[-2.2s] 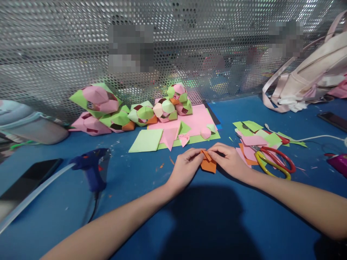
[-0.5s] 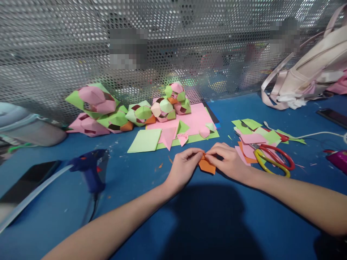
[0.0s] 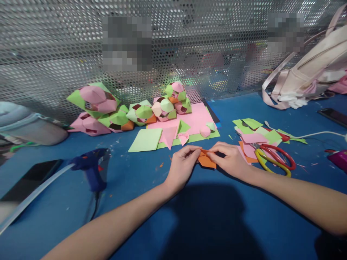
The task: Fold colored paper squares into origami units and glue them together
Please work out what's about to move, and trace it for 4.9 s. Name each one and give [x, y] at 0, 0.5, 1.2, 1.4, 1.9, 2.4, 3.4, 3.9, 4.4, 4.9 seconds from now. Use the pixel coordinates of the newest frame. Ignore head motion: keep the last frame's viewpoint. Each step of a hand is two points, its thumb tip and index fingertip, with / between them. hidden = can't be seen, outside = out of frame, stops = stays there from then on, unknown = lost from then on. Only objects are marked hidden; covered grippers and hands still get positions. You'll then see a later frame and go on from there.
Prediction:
orange folded paper: [207, 160] [207, 158] [203, 154] [204, 157] stops
left hand: [201, 151]/[203, 151] [203, 155]/[199, 157] [203, 156]/[197, 151] [205, 157]/[200, 156] [206, 155]/[204, 156] [206, 154]/[206, 155] [205, 152]/[207, 154] [206, 153]/[206, 155] [206, 153]/[207, 154] [204, 154]/[202, 154]
right hand: [210, 154]/[208, 156] [211, 153]/[207, 152] [210, 155]/[208, 149] [211, 155]/[209, 152] [213, 155]/[210, 158] [210, 154]/[207, 153] [211, 154]/[211, 156] stops

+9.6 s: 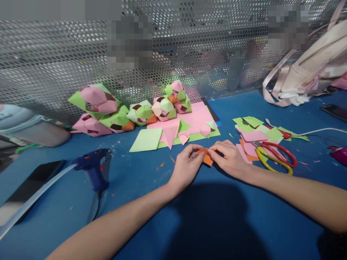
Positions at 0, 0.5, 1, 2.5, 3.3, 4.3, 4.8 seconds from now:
orange folded paper: [207, 158] [203, 158] [202, 157] [206, 152] hidden [203, 148] [203, 148]
green creased paper square: [184, 126] [184, 126] [184, 126] [177, 117] [211, 149] [223, 177] [222, 178]
left hand: [204, 152]/[204, 151] [203, 155]/[202, 154] [201, 156]/[203, 153] [174, 125]/[175, 117] [198, 151]/[204, 144] [207, 168]/[213, 171] [205, 169]/[211, 172]
right hand: [210, 151]/[210, 155] [209, 155]/[212, 160] [208, 155]/[210, 159] [213, 150]/[212, 156] [213, 147]/[211, 146] [231, 168]/[227, 173] [230, 177]/[223, 176]

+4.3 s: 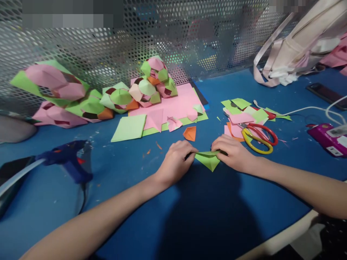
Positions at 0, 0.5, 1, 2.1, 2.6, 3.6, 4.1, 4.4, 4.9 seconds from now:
left hand: [194, 152]/[199, 155] [192, 153]/[198, 155] [189, 153]/[195, 156] [190, 153]/[195, 155] [188, 152]/[195, 155] [198, 162]/[197, 163] [213, 181]/[211, 167] [214, 181]/[211, 166] [214, 179]/[209, 166]
right hand: [217, 150]/[213, 155] [215, 159]/[209, 159] [216, 161]/[211, 162] [217, 167]/[212, 165] [219, 170]/[214, 166] [221, 173]/[214, 169] [216, 168]/[208, 159] [216, 166]/[208, 159] [223, 163]/[224, 167]

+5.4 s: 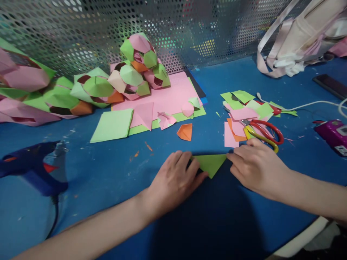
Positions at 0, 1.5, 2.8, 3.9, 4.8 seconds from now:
green creased paper square: [210, 163] [203, 151] [207, 164] [204, 157] [200, 156]
left hand: [203, 173]/[196, 167] [191, 150]/[192, 145] [192, 159]/[202, 154] [196, 161]/[197, 150] [193, 151]/[191, 140]
right hand: [233, 160]/[238, 166] [217, 153]/[209, 133] [216, 154]/[203, 149] [218, 151]/[212, 147] [210, 152]/[208, 143]

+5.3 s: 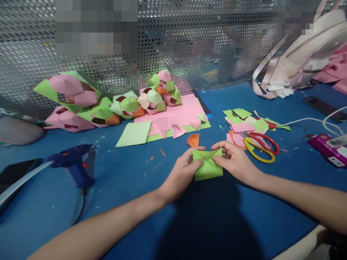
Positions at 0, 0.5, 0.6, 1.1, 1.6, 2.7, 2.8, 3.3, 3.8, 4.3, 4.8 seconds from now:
green creased paper square: [208, 163] [207, 164] [207, 164] [205, 156] [212, 159] [205, 161] [205, 161] [207, 161] [206, 158] [206, 160] [206, 162]
right hand: [214, 158]/[212, 150] [214, 159]/[212, 152] [214, 159]/[212, 152] [216, 159]/[211, 147] [222, 156]/[215, 143] [216, 158]/[213, 146] [216, 158]/[213, 146] [218, 154]/[214, 141] [217, 157]/[214, 140] [216, 155]/[214, 143] [216, 156]/[214, 144]

